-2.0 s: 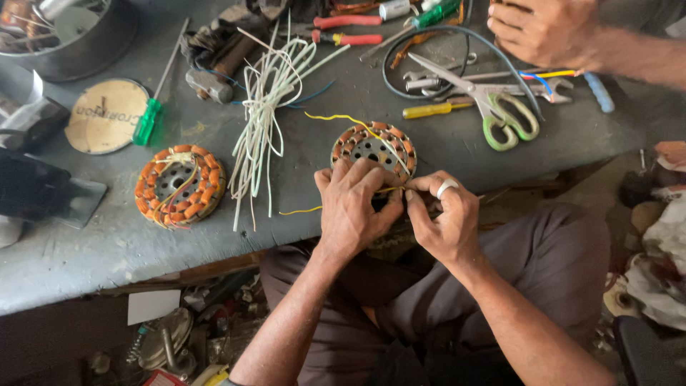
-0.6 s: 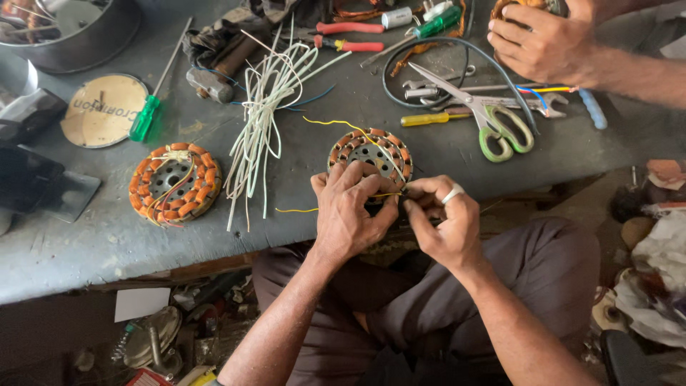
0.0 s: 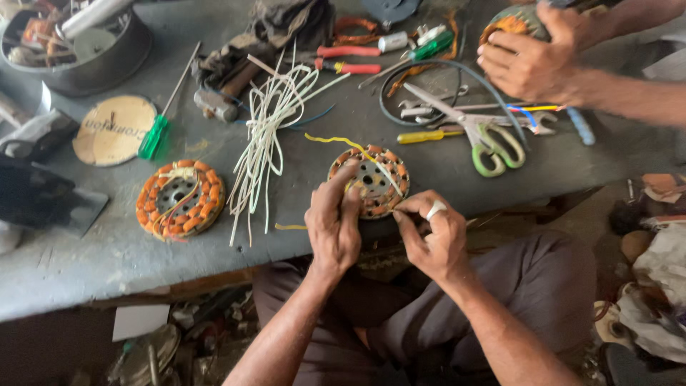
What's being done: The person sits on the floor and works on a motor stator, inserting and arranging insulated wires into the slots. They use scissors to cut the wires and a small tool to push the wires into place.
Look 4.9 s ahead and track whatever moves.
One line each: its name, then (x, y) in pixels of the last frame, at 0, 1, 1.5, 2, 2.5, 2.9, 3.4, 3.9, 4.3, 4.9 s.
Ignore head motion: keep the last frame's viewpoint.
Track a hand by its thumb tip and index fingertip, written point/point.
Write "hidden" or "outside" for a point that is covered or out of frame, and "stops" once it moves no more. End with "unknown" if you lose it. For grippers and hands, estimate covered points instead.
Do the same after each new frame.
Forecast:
green-handled scissors: (469, 123) (469, 123) (472, 114) (463, 295) (441, 311) (465, 295) (464, 125) (463, 115) stops
loose yellow wire: (309, 226) (298, 179) stops
short white insulation sleeve: hidden (422, 240) (408, 255) (393, 270) (394, 282) (392, 277) (389, 271) (400, 274) (408, 276) (423, 205)
left hand: (355, 188)/(353, 164) (421, 248)/(415, 225) (389, 260)/(389, 257) (384, 277)/(375, 255) (392, 287)/(370, 261) (390, 287)/(368, 267) (383, 278)/(380, 265) (389, 279)/(377, 259) (399, 276)/(390, 260) (398, 218)/(396, 203)
right hand: (400, 211)/(402, 209) (428, 237)/(429, 238) (491, 136)/(502, 125) (450, 319)/(472, 312) (448, 338)/(465, 323) (459, 318)/(482, 318) (456, 152)/(458, 128) (403, 283)/(404, 270) (407, 279)/(409, 272) (422, 206)/(426, 203)

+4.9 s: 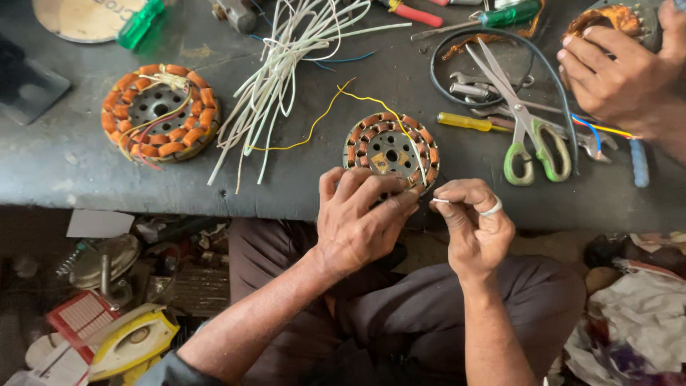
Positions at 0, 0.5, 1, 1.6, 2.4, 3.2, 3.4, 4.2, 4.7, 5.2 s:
short white insulation sleeve: (441, 200) (437, 203) (448, 201) (433, 207) (430, 205) (425, 207) (424, 207) (419, 206) stops
left hand: (410, 207)/(417, 192) (407, 208)/(417, 201) (408, 204)/(402, 183) (407, 202)/(409, 192) (407, 206)/(415, 193) (410, 203)/(411, 194) stops
right hand: (438, 200)/(444, 198) (437, 200)/(441, 202) (449, 199)/(459, 198) (437, 207)/(454, 201) (434, 207)/(476, 191) (429, 206)/(470, 189) (427, 208)/(469, 191) (417, 208)/(429, 207) (419, 202)/(428, 202) (420, 202)/(428, 202)

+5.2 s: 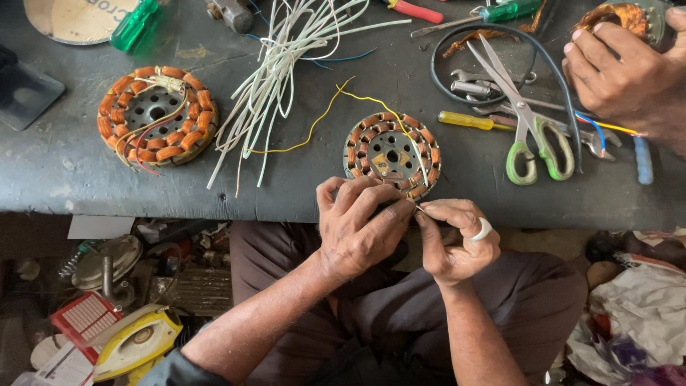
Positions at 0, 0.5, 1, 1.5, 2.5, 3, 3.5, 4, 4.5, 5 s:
short white insulation sleeve: (420, 209) (423, 212) (434, 213) (423, 210) (425, 212) (421, 209) (417, 205) (414, 201) stops
left hand: (410, 210)/(412, 203) (407, 212)/(413, 206) (409, 223)/(416, 213) (404, 203)/(394, 202) (407, 206)/(398, 203) (407, 206)/(397, 201) (395, 207)/(395, 200) (394, 206)/(395, 196) (393, 212)/(402, 193) (391, 203)/(392, 190)
right hand: (422, 207)/(430, 208) (429, 211)/(435, 209) (437, 212)/(445, 210) (427, 210)/(435, 210) (427, 210)/(435, 210) (426, 208)/(432, 208) (421, 204)/(427, 205) (414, 199)/(423, 201) (416, 199)/(421, 200) (413, 200)/(417, 198)

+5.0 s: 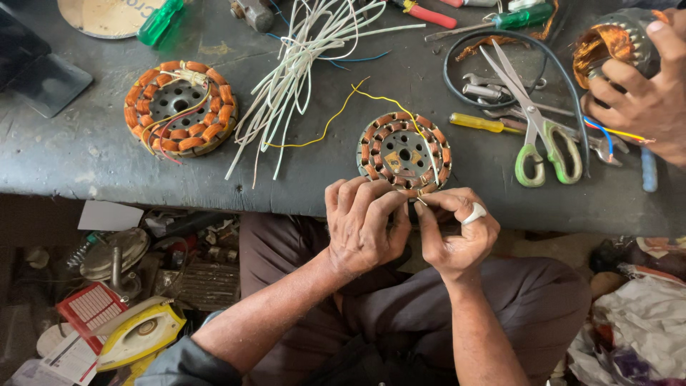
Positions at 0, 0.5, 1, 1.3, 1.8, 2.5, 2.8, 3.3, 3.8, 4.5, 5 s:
loose yellow wire: (326, 128) (326, 128) (326, 128) (326, 128) (326, 128) (326, 128) (326, 128) (326, 128) (326, 99) (328, 183) (324, 185)
left hand: (401, 201)/(402, 188) (401, 202)/(404, 186) (401, 203)/(407, 182) (413, 202)/(412, 191) (411, 206)/(409, 199) (408, 207)/(408, 193) (409, 207)/(408, 194) (406, 209)/(411, 197) (335, 107)/(329, 97) (405, 186)/(424, 173) (408, 191)/(424, 178)
right hand: (423, 199)/(427, 197) (422, 198)/(427, 193) (416, 198)/(422, 187) (424, 209)/(427, 192) (427, 202)/(424, 193) (423, 202)/(425, 195) (425, 199)/(427, 198) (429, 201)/(431, 195) (461, 192)/(462, 185) (461, 204)/(466, 198) (428, 209)/(439, 191)

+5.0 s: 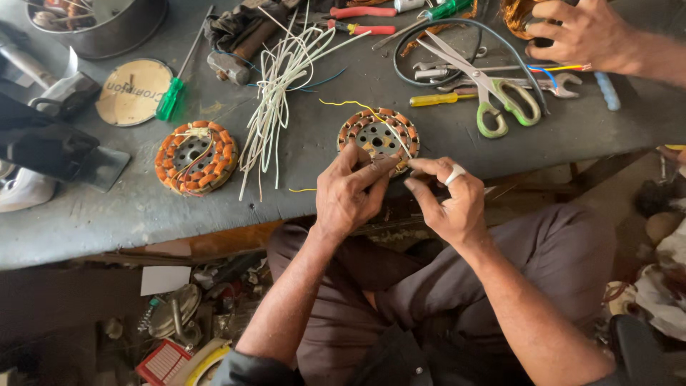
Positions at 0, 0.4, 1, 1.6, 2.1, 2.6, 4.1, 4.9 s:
right hand: (411, 180)/(413, 162) (414, 175)/(413, 167) (410, 180)/(414, 159) (408, 173)/(410, 170) (406, 170)/(408, 166) (403, 166)/(400, 170) (402, 171)/(401, 166) (403, 173)/(400, 169)

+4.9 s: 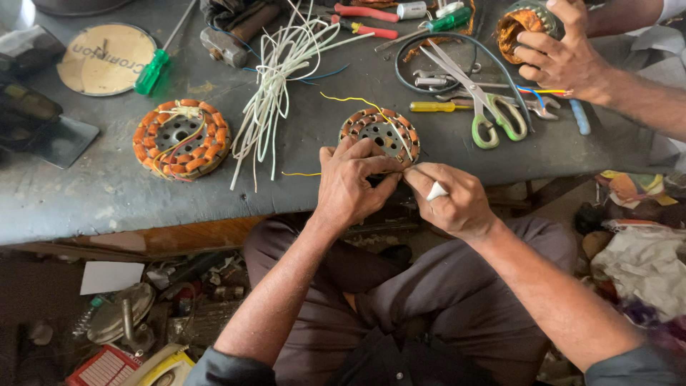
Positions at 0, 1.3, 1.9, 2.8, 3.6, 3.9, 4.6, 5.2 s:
right hand: (410, 175)/(412, 171) (418, 173)/(411, 167) (413, 174)/(417, 169) (413, 177)/(416, 174) (410, 178)/(412, 168) (412, 173)/(408, 172) (416, 169)/(420, 159) (411, 168)/(407, 175)

